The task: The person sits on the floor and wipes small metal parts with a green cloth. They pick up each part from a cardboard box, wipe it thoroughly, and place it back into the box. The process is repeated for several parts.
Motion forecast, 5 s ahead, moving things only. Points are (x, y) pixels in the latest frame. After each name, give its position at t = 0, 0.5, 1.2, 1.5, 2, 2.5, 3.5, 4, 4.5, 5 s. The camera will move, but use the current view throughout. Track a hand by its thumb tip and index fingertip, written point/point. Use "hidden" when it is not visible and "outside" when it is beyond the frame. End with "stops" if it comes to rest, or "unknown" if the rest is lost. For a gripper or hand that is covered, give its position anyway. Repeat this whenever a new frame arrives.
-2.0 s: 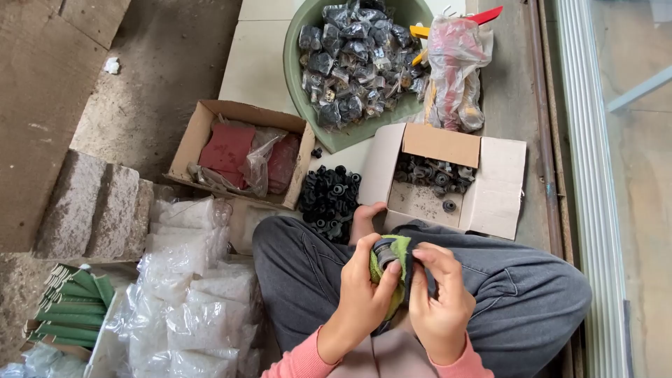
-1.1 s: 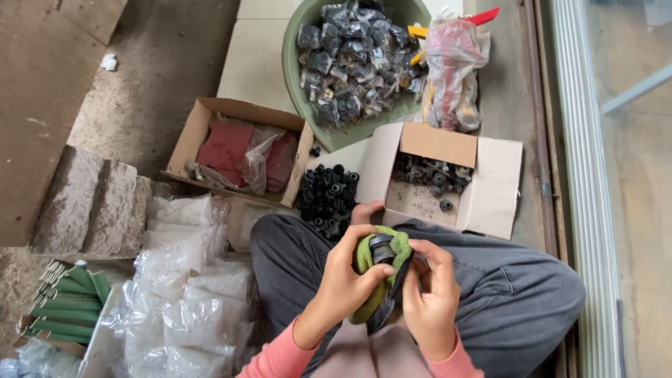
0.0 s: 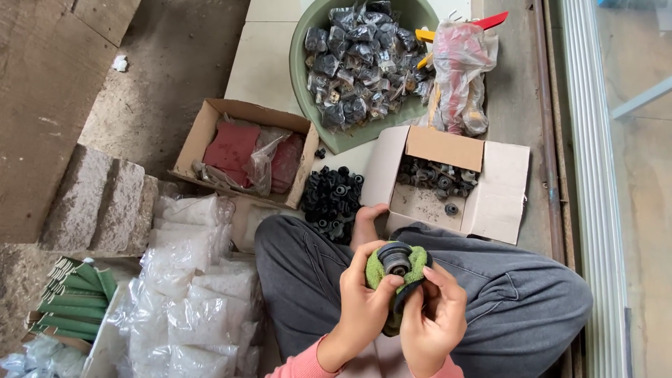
green and grey cloth: (404, 278) (393, 299) (394, 272) (393, 263) (390, 269) (391, 278) (394, 276) (397, 261) (409, 263) (406, 256)
round black threaded part: (395, 259) (395, 267) (387, 262) (386, 265) (384, 269) (382, 272) (384, 266) (389, 267) (393, 275) (387, 275)
left hand: (400, 273)/(391, 250) (391, 279)/(396, 245) (391, 276)/(387, 245) (389, 282)/(393, 258) (386, 290)/(386, 260) (379, 291)/(384, 255) (382, 277)/(386, 243) (372, 284)/(386, 246) (403, 289)/(399, 262) (392, 292)/(393, 256)
right hand: (420, 286)/(430, 273) (427, 275)/(427, 254) (404, 276)/(411, 253) (412, 268)/(420, 258) (410, 268)/(415, 259) (396, 289)/(402, 267) (404, 278)/(412, 259) (398, 288)/(426, 256) (415, 273)/(431, 260) (424, 256)/(436, 247)

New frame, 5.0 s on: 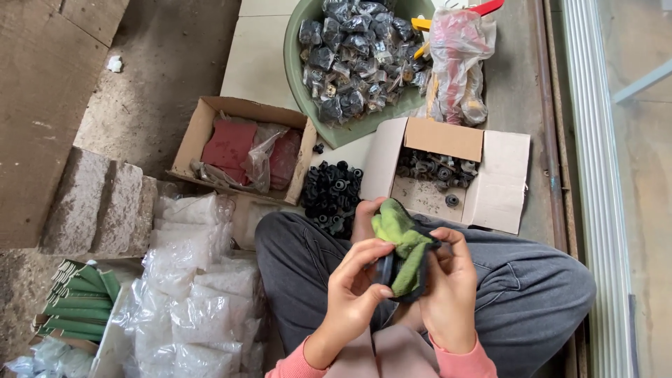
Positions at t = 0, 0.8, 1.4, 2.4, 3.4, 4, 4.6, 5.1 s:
green and grey cloth: (405, 250) (384, 240) (419, 245) (385, 228) (386, 234) (397, 269) (409, 291) (386, 243)
round black threaded part: (385, 270) (381, 258) (381, 259) (376, 267) (371, 276) (367, 257) (374, 258) (360, 272)
left hand: (390, 286)/(391, 250) (380, 267)/(369, 247) (357, 272)/(383, 236) (376, 285)/(376, 245) (359, 285)/(378, 253) (369, 271)/(366, 238) (356, 268)/(374, 233) (385, 262)/(382, 267)
right hand: (423, 249)/(435, 240) (400, 271)/(408, 258) (424, 273)/(436, 259) (399, 279)/(414, 243) (411, 289)/(399, 289) (408, 271)/(412, 238) (421, 257)/(414, 253) (409, 250)/(410, 227)

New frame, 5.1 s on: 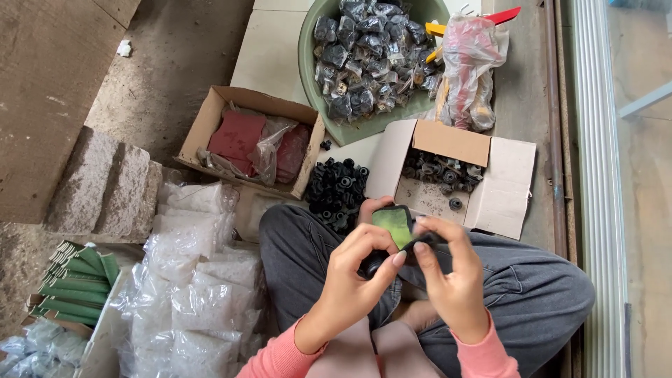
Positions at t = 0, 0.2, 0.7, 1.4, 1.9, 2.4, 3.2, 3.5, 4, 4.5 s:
green and grey cloth: (399, 236) (398, 229) (413, 258) (412, 256) (412, 250) (419, 253) (416, 273) (403, 277) (411, 264) (412, 269)
round black threaded part: (374, 262) (373, 253) (380, 244) (381, 250) (383, 254) (391, 256) (390, 249) (389, 232) (386, 238) (390, 246)
left hand: (399, 254)/(395, 258) (402, 244)/(398, 244) (369, 237)/(389, 212) (381, 264)/(384, 221) (381, 273)/(383, 220) (382, 271)/(390, 223) (388, 258)/(387, 250) (405, 271)/(399, 244) (382, 248)/(387, 215) (380, 259)/(399, 251)
right hand: (420, 245)/(422, 223) (395, 253)/(394, 229) (412, 246)/(415, 238) (408, 253)/(403, 248) (410, 252)/(405, 245) (416, 256)/(416, 250) (406, 249)/(406, 246) (397, 242)/(400, 245) (405, 244)/(403, 235) (406, 244)/(413, 236)

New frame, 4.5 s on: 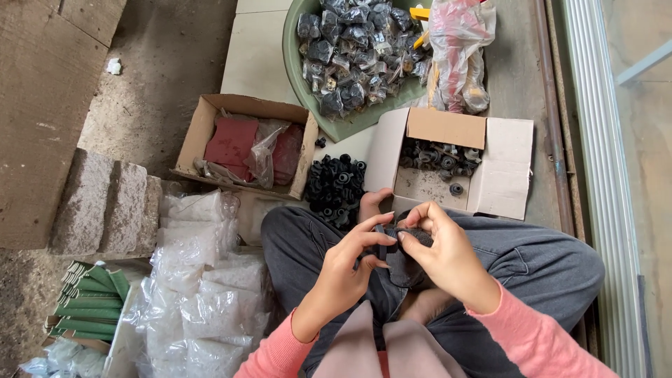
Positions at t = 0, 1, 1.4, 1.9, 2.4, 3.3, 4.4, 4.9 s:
green and grey cloth: (411, 259) (411, 275) (425, 245) (422, 236) (425, 248) (411, 223) (393, 229) (369, 229)
round black threaded part: (383, 239) (394, 238) (376, 235) (380, 245) (381, 244) (373, 224) (372, 222) (359, 226)
left hand: (375, 253)/(392, 244) (374, 234)/(402, 233) (366, 249)/(379, 212) (366, 254)/(391, 221) (374, 262)/(383, 219) (353, 220)/(369, 224) (370, 235)/(363, 204) (357, 231)/(362, 211)
right hand: (402, 235)/(409, 226) (406, 249)/(398, 234) (440, 239)/(436, 226) (415, 251)/(410, 248) (446, 216)/(448, 214) (438, 230)/(429, 221) (402, 245)/(400, 214) (372, 240)/(367, 204)

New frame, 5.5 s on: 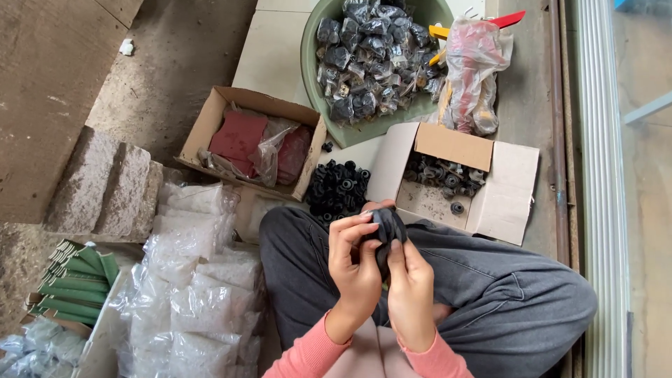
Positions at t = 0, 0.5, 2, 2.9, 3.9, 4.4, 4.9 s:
green and grey cloth: (388, 235) (377, 230) (376, 233) (404, 246) (399, 238) (406, 236) (406, 237)
round black threaded part: (372, 237) (358, 206) hidden hidden hidden hidden hidden
small dusty black part: (457, 208) (457, 208) (457, 208) (451, 194) (399, 247) (404, 246) (406, 246)
left hand: (367, 234)/(374, 230) (344, 202)/(356, 198) (432, 214)/(434, 211) (443, 188)/(445, 187) (391, 246)/(398, 239) (393, 246)/(400, 245) (403, 245)/(403, 244)
right hand: (396, 243)/(380, 237) (386, 221)/(378, 215) (429, 238)/(413, 228) (408, 246)/(415, 232) (412, 250)/(409, 235) (416, 248)/(413, 229) (419, 248)/(419, 235)

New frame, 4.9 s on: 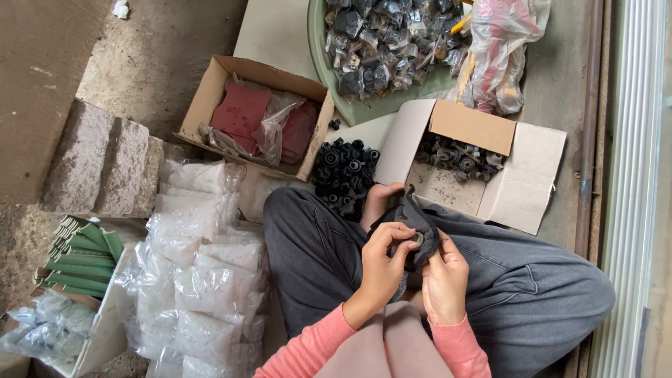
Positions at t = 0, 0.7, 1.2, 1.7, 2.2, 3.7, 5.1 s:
green and grey cloth: (414, 227) (412, 228) (411, 228) (418, 240) (399, 249) (420, 252) (425, 243)
small dusty black part: (415, 239) (405, 227) (408, 234) (399, 237) (397, 240) (414, 251) hidden
left hand: (411, 238)/(412, 237) (404, 227)/(406, 234) (402, 231)/(410, 232) (392, 232)/(398, 231) (389, 235)/(392, 233) (403, 246)/(406, 242) (407, 255)/(415, 235)
right hand: (428, 239)/(428, 225) (410, 240)/(420, 225) (427, 230)/(426, 219) (433, 234)/(429, 218) (421, 250)/(406, 250) (417, 260)/(428, 237) (443, 244)/(443, 233)

